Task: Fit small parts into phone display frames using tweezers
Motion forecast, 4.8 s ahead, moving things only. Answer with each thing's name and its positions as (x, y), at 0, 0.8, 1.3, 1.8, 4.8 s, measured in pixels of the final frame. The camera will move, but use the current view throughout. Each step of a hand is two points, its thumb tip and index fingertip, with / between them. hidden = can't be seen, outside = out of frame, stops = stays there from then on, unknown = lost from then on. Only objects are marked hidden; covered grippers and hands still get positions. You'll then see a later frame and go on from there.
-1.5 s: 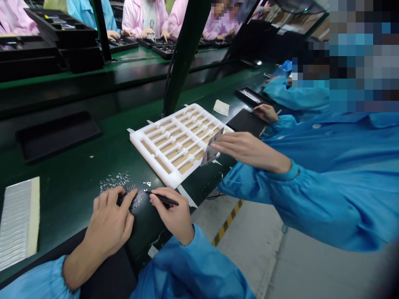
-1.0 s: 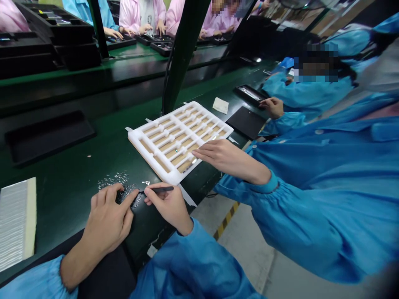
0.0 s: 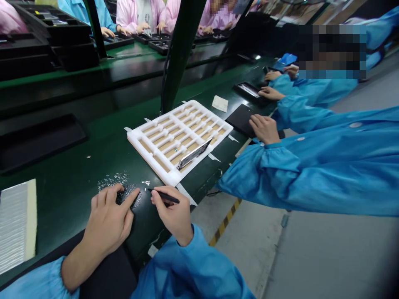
black tweezers: (165, 196) (162, 197) (164, 193) (164, 191) (167, 205)
phone display frame with blue strips: (195, 154) (195, 154) (195, 154) (195, 154) (83, 277)
left hand: (125, 205)/(136, 191) (124, 206)/(135, 191) (128, 207)/(141, 193) (128, 207)/(141, 192) (75, 273)/(92, 251)
right hand: (155, 192)/(153, 191) (152, 195)/(149, 192) (148, 192)/(149, 191) (149, 189)/(150, 190) (149, 203)/(150, 202)

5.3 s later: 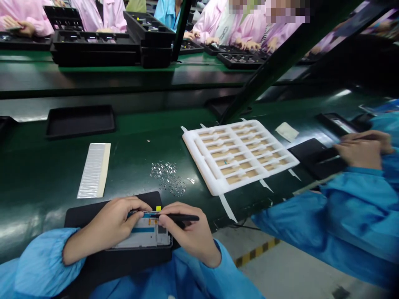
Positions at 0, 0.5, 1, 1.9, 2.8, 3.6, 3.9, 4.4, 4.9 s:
black tweezers: (180, 217) (178, 215) (179, 215) (174, 224) (212, 208) hidden hidden hidden (134, 179)
sheet of adhesive strips: (94, 170) (94, 170) (94, 170) (94, 170) (92, 166) (95, 177) (98, 179) (117, 178) (102, 180)
left hand: (144, 212)/(153, 213) (146, 212)/(152, 212) (146, 212)/(152, 213) (140, 217)/(144, 212) (94, 147)/(87, 147) (79, 183)/(80, 174) (115, 191)/(119, 186) (113, 173)/(113, 179) (122, 187)/(131, 178)
right hand: (160, 215)/(157, 217) (160, 212)/(158, 215) (162, 211)/(159, 215) (159, 218)/(154, 217) (198, 197)/(180, 202) (124, 182)/(125, 184) (119, 188)/(123, 185) (113, 175)/(122, 177) (129, 180)/(124, 180)

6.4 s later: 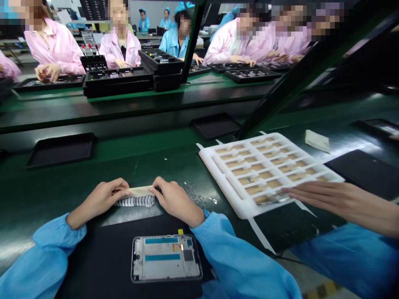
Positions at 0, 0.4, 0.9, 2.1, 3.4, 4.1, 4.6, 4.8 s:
sheet of adhesive strips: (136, 197) (133, 199) (131, 199) (138, 199) (128, 197) stops
shallow black tray: (62, 149) (62, 149) (62, 149) (62, 149) (93, 143) (107, 140) stops
left hand: (130, 193)/(129, 193) (116, 198)/(117, 200) (111, 200)/(114, 203) (129, 192)/(126, 195) (113, 143)/(109, 133) (110, 199)/(111, 196) (112, 192)/(114, 190) (108, 193)/(114, 191)
right hand: (150, 189)/(153, 191) (150, 191)/(153, 192) (152, 192)/(154, 193) (152, 192)/(154, 193) (151, 188)/(151, 191) (152, 190)/(152, 191) (153, 192)/(148, 192) (154, 197)/(144, 194)

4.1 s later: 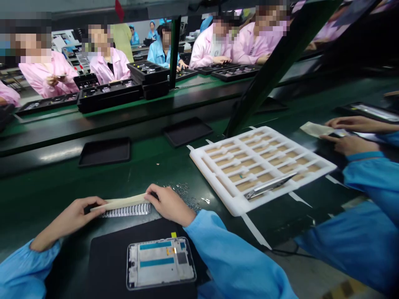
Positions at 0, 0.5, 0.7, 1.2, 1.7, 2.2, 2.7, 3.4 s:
left hand: (105, 209)/(108, 206) (107, 202)/(111, 200) (104, 203)/(110, 201) (101, 208)/(115, 203) (98, 214)/(116, 205) (122, 222)/(126, 203) (104, 206)/(103, 205) (103, 204)/(101, 205)
right hand: (145, 196)/(146, 198) (146, 198)/(142, 199) (149, 203)/(139, 201) (151, 205)/(144, 205) (148, 212)/(146, 207) (125, 221)/(129, 201) (141, 216)/(152, 206) (141, 214)/(142, 205)

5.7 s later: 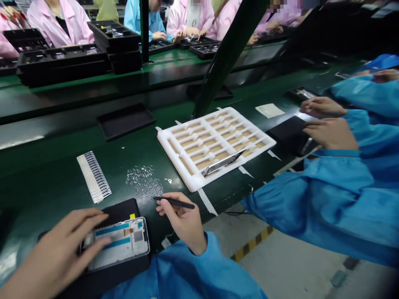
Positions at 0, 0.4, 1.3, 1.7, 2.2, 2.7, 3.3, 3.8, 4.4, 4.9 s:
black tweezers: (176, 202) (158, 200) (157, 197) (161, 201) (163, 204) (159, 203) (162, 205) (175, 212) (144, 242) (141, 235)
sheet of adhesive strips: (94, 176) (94, 176) (94, 176) (94, 176) (94, 176) (93, 177) (93, 174) (81, 179) stops
left hand: (98, 241)/(105, 214) (129, 258)/(133, 229) (127, 256)/(126, 222) (116, 227)/(123, 223) (115, 226)/(121, 226) (101, 197)/(105, 196) (101, 197)/(103, 197) (100, 202)/(101, 202) (107, 222)/(112, 226) (92, 244)/(109, 234)
right hand: (161, 199)/(161, 196) (148, 200)/(147, 196) (146, 195)/(147, 193) (148, 200)/(148, 197) (151, 203)/(152, 201) (147, 202)/(147, 200) (149, 202)/(150, 200) (168, 206)/(154, 210) (126, 227)/(122, 233) (149, 224)/(137, 224)

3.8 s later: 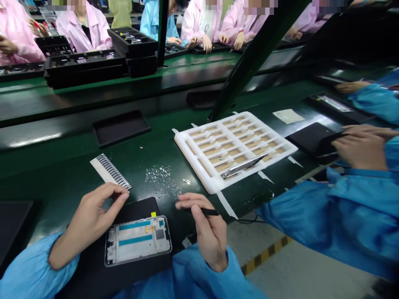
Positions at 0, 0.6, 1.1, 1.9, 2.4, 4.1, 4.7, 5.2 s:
black tweezers: (203, 211) (175, 237) (163, 232) (161, 247) (182, 231) (178, 221) (205, 204) (179, 205)
phone display frame with blue strips: (138, 240) (138, 240) (138, 240) (139, 238) (140, 237) (101, 131) stops
phone display frame with blue strips: (245, 166) (245, 166) (245, 166) (245, 166) (245, 166) (253, 157) (180, 190) (147, 235)
left hand: (128, 197)/(127, 197) (139, 215)/(141, 220) (118, 237)/(132, 229) (130, 233)/(144, 223) (136, 242)/(142, 228) (260, 165)/(252, 158) (160, 198)/(188, 184) (128, 243)/(154, 237)
right hand: (195, 205)/(181, 208) (156, 222)/(152, 227) (170, 222)/(159, 221) (164, 233)/(154, 219) (178, 216)/(171, 211) (174, 215)/(175, 217) (215, 200)/(195, 199) (168, 202)/(165, 199)

